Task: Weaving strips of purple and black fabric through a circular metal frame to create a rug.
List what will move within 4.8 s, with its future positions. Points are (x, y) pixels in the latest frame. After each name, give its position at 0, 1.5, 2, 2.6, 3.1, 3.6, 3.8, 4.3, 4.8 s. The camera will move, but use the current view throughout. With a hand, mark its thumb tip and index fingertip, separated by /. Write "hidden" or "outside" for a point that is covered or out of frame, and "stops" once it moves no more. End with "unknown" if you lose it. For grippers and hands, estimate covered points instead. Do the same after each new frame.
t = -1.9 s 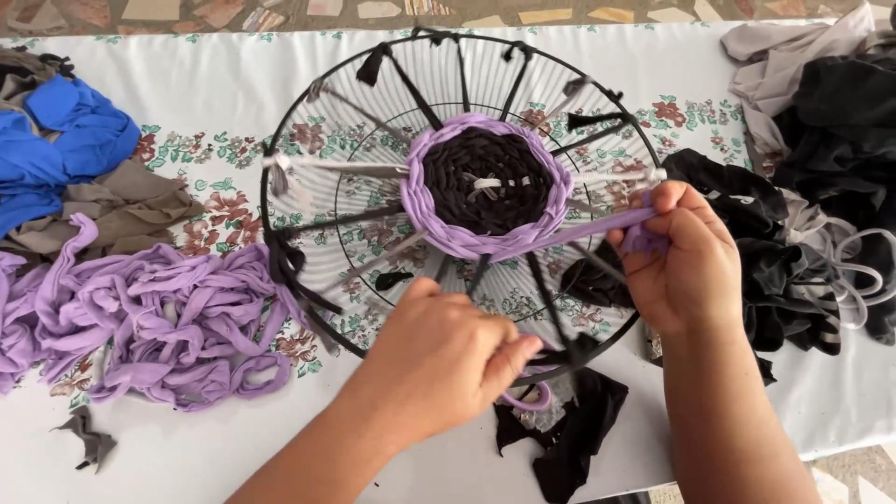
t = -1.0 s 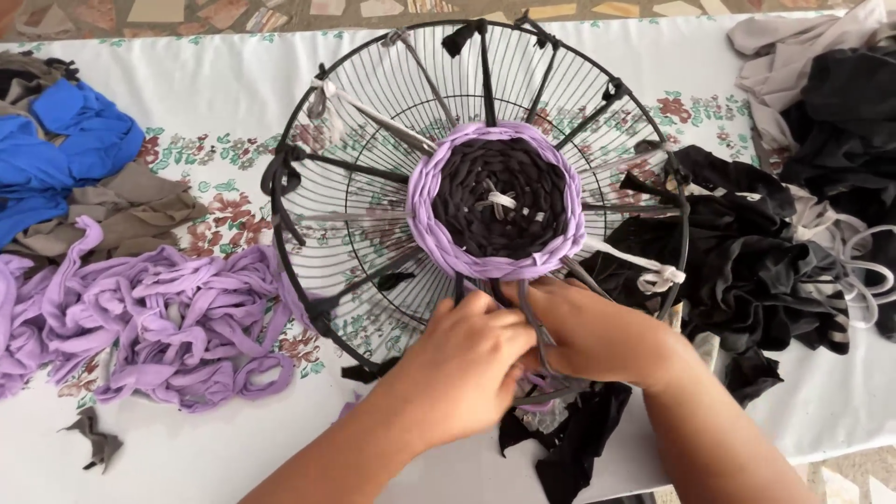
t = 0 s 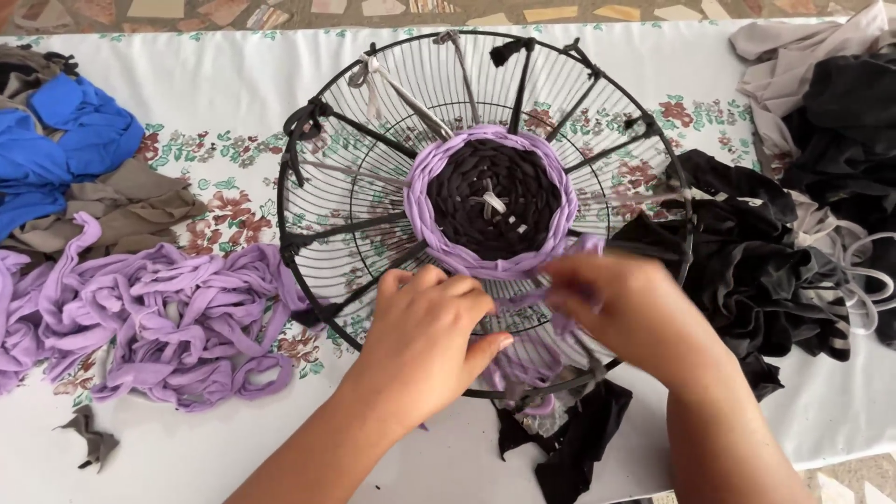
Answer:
purple fabric weaving strip: (567, 280) (524, 304) (557, 306) (523, 327) (510, 301) (588, 253) (587, 258) (525, 339) (510, 301)
left hand: (509, 341)/(485, 312) (448, 334)/(480, 319) (467, 294)/(453, 295) (492, 324)/(489, 290) (542, 377)/(524, 347) (490, 298)/(471, 289) (516, 324)/(507, 279) (539, 375)/(521, 327) (504, 364)/(539, 334)
right hand: (573, 273)/(566, 254) (527, 316)/(521, 285) (586, 292)/(550, 294) (543, 339)/(527, 317) (535, 332)/(527, 310) (611, 262)/(596, 241) (602, 265)/(596, 238) (562, 328)/(536, 273) (521, 361)/(528, 318)

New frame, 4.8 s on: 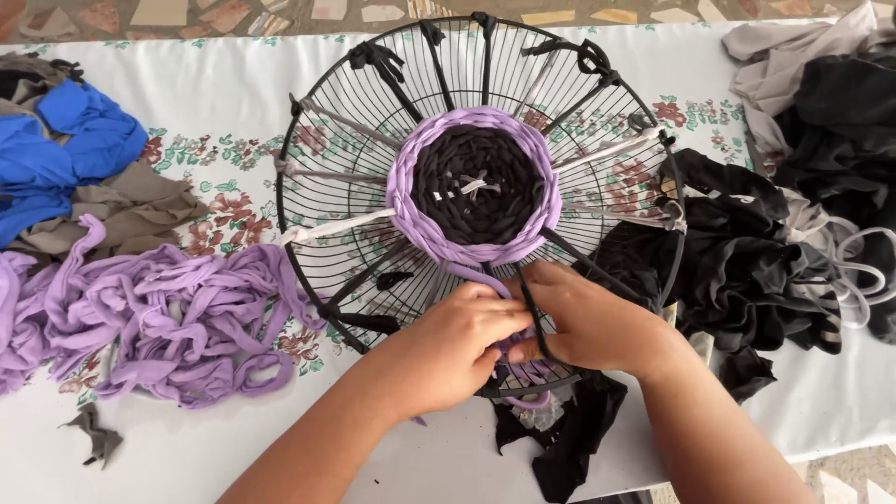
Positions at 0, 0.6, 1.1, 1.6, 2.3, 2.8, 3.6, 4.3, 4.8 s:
round black wire frame with woven rug: (476, 196) (465, 190) (458, 189) (465, 189) (490, 192) (496, 194) (503, 196) stops
purple fabric weaving strip: (501, 297) (572, 261) (572, 257) (514, 288) (543, 281) (490, 294) (519, 308) (531, 302) (523, 289)
left hand: (497, 358)/(531, 328) (413, 296)/(449, 267) (489, 316)/(449, 333) (526, 350)/(507, 311) (418, 303)/(464, 280) (456, 284)/(446, 261) (463, 291)/(468, 272) (500, 347)/(496, 294) (520, 333)/(505, 299)
right hand: (514, 356)/(520, 313) (592, 259)/(618, 262) (586, 261)/(572, 244) (589, 275)/(559, 245) (579, 274)/(578, 260) (509, 335)/(493, 327) (550, 299)/(535, 278) (549, 314)/(525, 291) (582, 321)/(541, 281)

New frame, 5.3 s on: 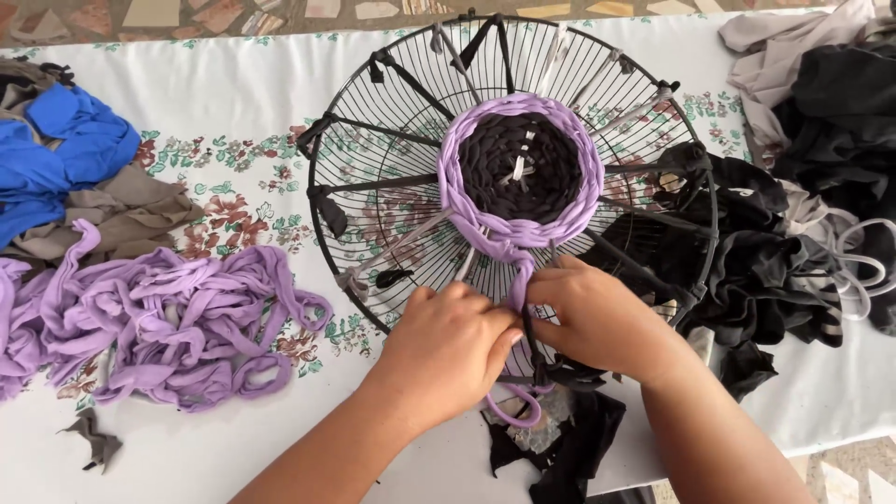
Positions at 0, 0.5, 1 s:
purple fabric weaving strip: (521, 280) (545, 283) (597, 227)
left hand: (513, 336)/(498, 335) (522, 336)/(509, 309) (475, 293)/(482, 284)
right hand: (532, 335)/(532, 321) (564, 300)/(560, 290) (617, 226)/(609, 202)

